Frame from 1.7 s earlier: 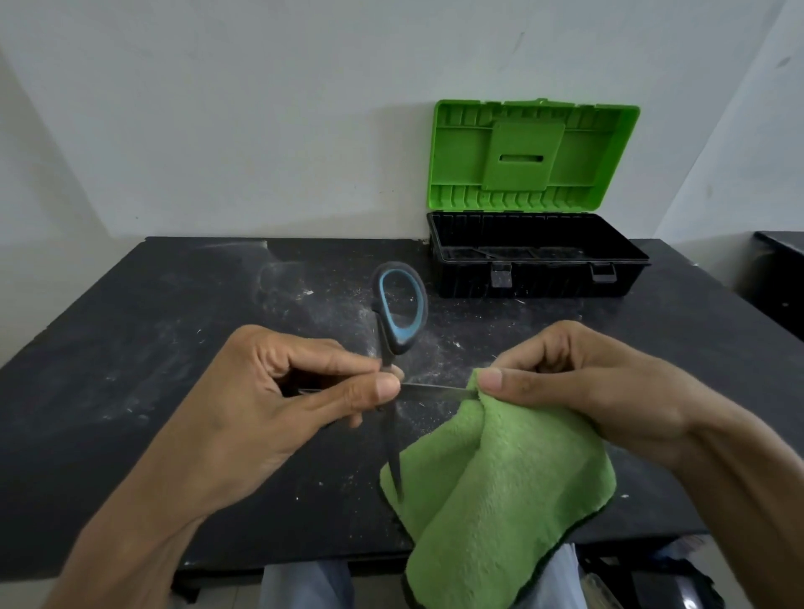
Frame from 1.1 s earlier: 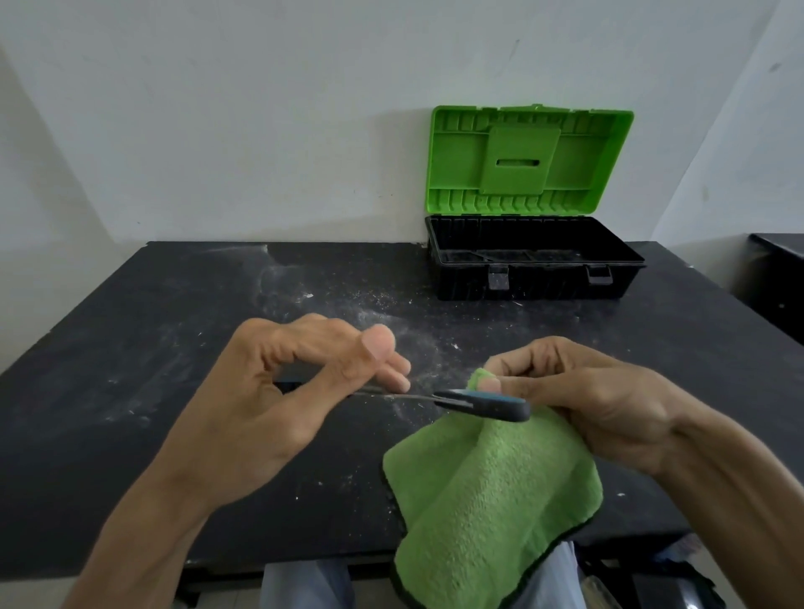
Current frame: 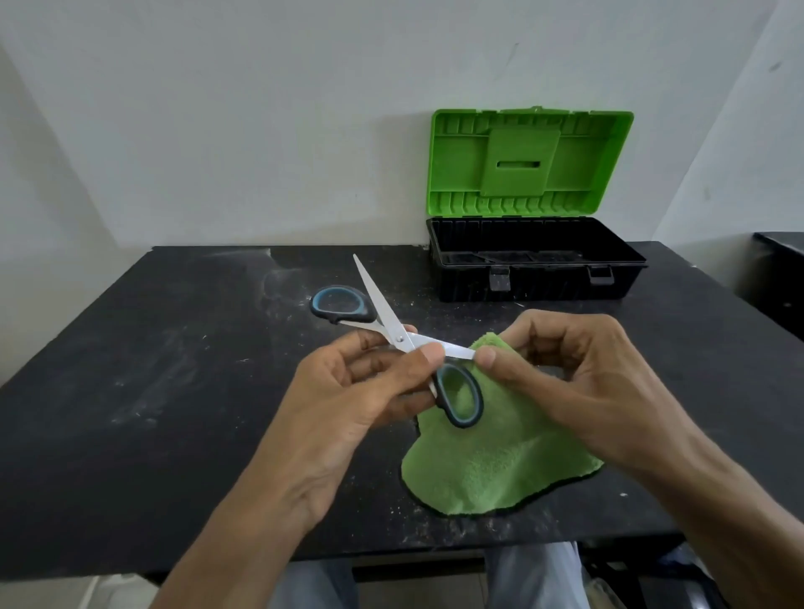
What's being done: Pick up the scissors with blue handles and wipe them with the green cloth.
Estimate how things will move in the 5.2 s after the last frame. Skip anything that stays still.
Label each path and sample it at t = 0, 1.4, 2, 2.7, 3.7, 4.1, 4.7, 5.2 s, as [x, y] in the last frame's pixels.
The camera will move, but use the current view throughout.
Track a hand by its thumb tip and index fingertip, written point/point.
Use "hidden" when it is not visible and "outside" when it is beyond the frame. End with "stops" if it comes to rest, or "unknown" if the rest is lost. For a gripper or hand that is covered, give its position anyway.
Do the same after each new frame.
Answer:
scissors with blue handles: [398, 338] [412, 344] [403, 352] [381, 343] [396, 367] [383, 379] [366, 355] [369, 341]
green cloth: [492, 446] [497, 458] [529, 484] [516, 475] [535, 485] [516, 503] [499, 460] [504, 438]
left hand: [438, 362]/[428, 339] [410, 345]/[422, 355] [403, 341]/[411, 367] [373, 333]/[384, 359] [419, 372]/[411, 372] [400, 377]/[398, 388] [381, 356]/[382, 369] [390, 340]/[391, 354]
right hand: [480, 354]/[487, 378] [482, 353]/[470, 396] [470, 366]/[453, 382] [469, 354]/[455, 371] [506, 374]/[491, 394] [505, 404]/[485, 419] [517, 369]/[484, 389] [499, 356]/[478, 372]

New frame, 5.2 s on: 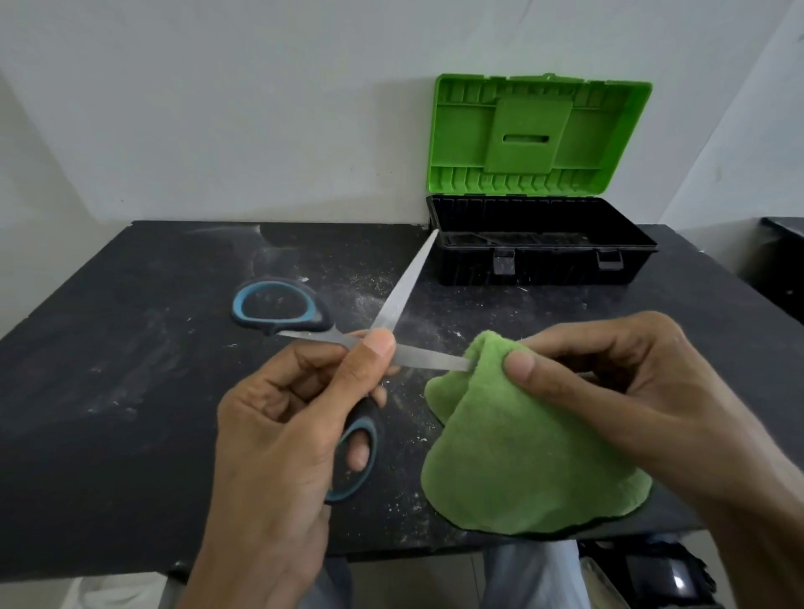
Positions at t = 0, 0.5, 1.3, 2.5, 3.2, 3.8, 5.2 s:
scissors with blue handles: [371, 339] [395, 338] [411, 343] [402, 341] [399, 353] [402, 350] [406, 377]
green cloth: [525, 452] [495, 460] [476, 453] [551, 373] [495, 418] [498, 419] [517, 450]
left hand: [395, 338]/[395, 355] [413, 334]/[410, 362] [437, 346]/[427, 381] [430, 350]/[426, 345] [423, 358]/[417, 371] [429, 360]/[424, 360] [430, 412]/[425, 380]
right hand: [521, 358]/[494, 374] [480, 366]/[457, 384] [448, 356]/[434, 378] [586, 275]/[547, 268] [487, 343]/[467, 327] [464, 329]/[440, 313] [492, 363]/[468, 366]

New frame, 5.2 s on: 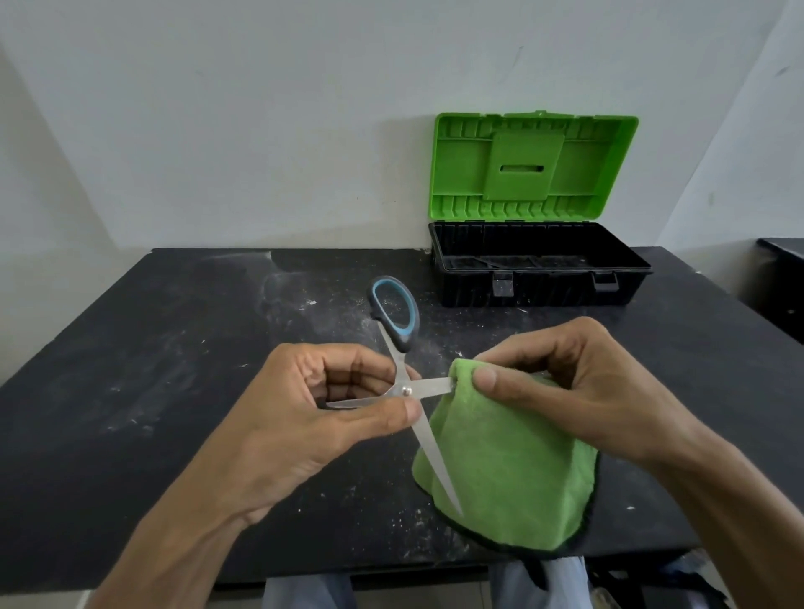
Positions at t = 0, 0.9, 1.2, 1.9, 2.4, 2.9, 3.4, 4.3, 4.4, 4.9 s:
scissors with blue handles: [406, 389] [409, 388] [413, 397] [404, 381] [388, 386] [404, 378] [409, 377] [402, 381] [397, 376] [399, 371]
green cloth: [509, 458] [502, 458] [510, 471] [509, 451] [521, 478] [529, 460] [541, 461] [549, 469] [550, 472] [541, 428]
left hand: [427, 420]/[423, 392] [435, 437]/[414, 398] [438, 449]/[413, 406] [426, 428]/[412, 385] [399, 444]/[381, 399] [426, 435]/[395, 389] [431, 433]/[404, 387] [422, 429]/[402, 387] [417, 423]/[394, 379] [429, 424]/[397, 379]
right hand: [484, 377]/[464, 381] [471, 381]/[459, 391] [469, 393]/[462, 403] [481, 374]/[464, 379] [533, 388]/[503, 374] [540, 377]/[517, 371] [539, 378]/[511, 371] [536, 380]/[514, 385] [539, 380]/[517, 389] [569, 351]/[533, 347]

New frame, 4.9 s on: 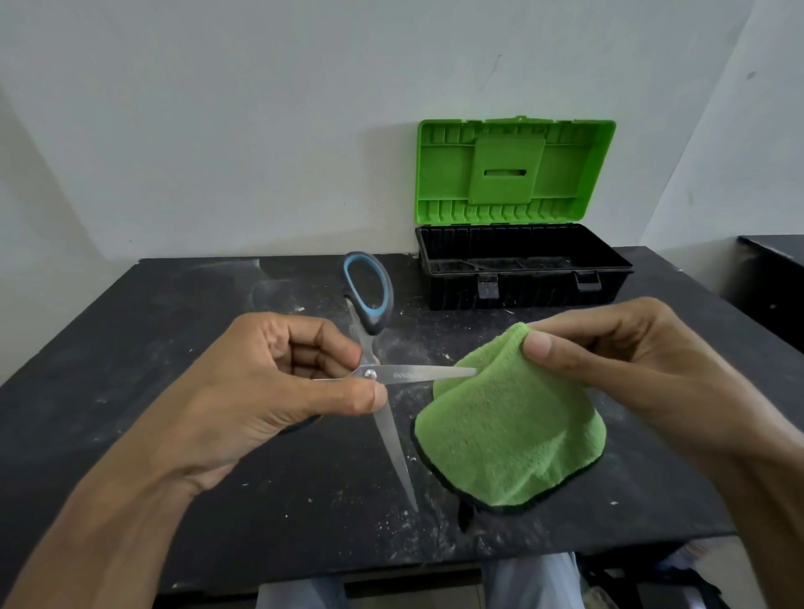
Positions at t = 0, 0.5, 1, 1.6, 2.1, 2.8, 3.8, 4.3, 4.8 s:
scissors with blue handles: [371, 373] [395, 398] [400, 388] [389, 395] [346, 375] [367, 390] [373, 328] [335, 313] [373, 323]
green cloth: [513, 424] [514, 478] [498, 455] [524, 467] [513, 438] [502, 463] [469, 467] [517, 434] [473, 461]
left hand: [399, 424]/[370, 381] [416, 440]/[400, 408] [422, 437]/[405, 399] [410, 445]/[388, 406] [359, 433]/[336, 393] [384, 448]/[366, 399] [400, 343]/[372, 323] [359, 322]/[328, 313] [400, 336]/[371, 319]
right hand: [538, 349]/[505, 346] [494, 389]/[478, 389] [504, 387]/[483, 379] [498, 382]/[483, 383] [545, 370]/[524, 351] [503, 387]/[485, 378] [466, 392]/[455, 385] [525, 357]/[510, 351] [468, 379]/[462, 379]

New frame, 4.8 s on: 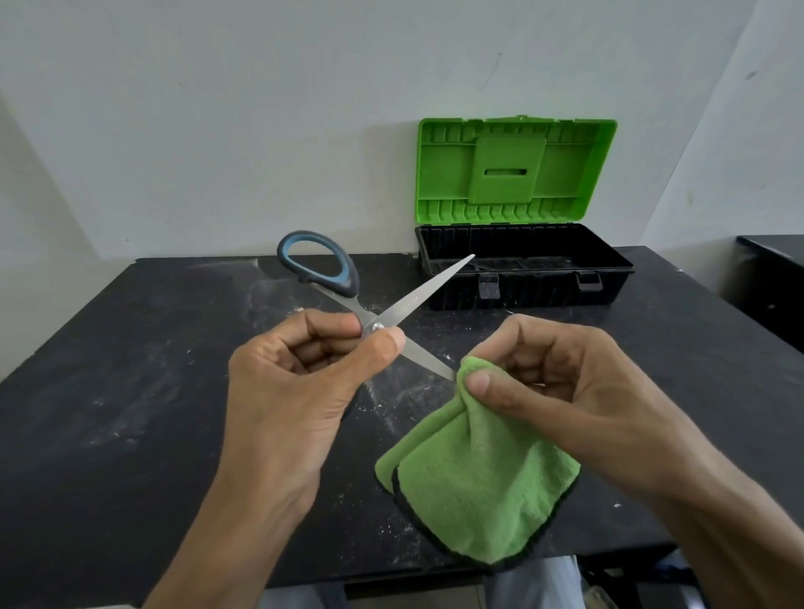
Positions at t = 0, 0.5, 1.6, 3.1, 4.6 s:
scissors with blue handles: [378, 326] [305, 303] [381, 353] [354, 326] [460, 301]
green cloth: [480, 467] [529, 461] [511, 394] [558, 390] [521, 428]
left hand: [406, 339]/[376, 321] [335, 306]/[305, 299] [426, 386]/[381, 357] [378, 337]/[359, 330] [405, 289]/[413, 303]
right hand: [475, 383]/[469, 383] [519, 375]/[516, 371] [558, 317]/[547, 315] [533, 299]/[535, 305] [494, 326]/[487, 339]

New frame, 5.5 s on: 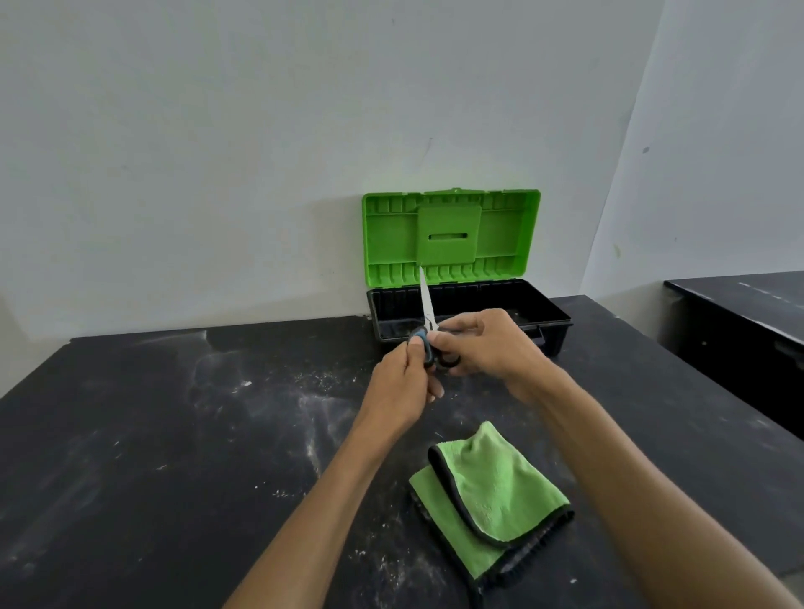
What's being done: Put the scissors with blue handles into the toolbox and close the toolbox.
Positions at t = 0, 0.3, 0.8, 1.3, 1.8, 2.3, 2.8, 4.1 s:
scissors with blue handles: [430, 330] [470, 309] [499, 318] hidden hidden hidden hidden hidden
green toolbox lid: [450, 237] [450, 237] [450, 237] [450, 237] [450, 234] [458, 238] [481, 288] [474, 296]
left hand: [417, 335]/[439, 364] [417, 304]/[409, 331] [418, 316]/[398, 306] [419, 316]/[403, 319] [419, 316]/[402, 299] [425, 318]/[401, 288] [449, 316]/[421, 273] [454, 355]/[446, 309]
right hand: [430, 335]/[433, 336] [476, 308]/[471, 310] [507, 312]/[511, 321] [502, 326]/[516, 317] [502, 220]/[498, 192] [500, 205]/[497, 201] [517, 310]/[520, 302] [487, 328]/[514, 302]

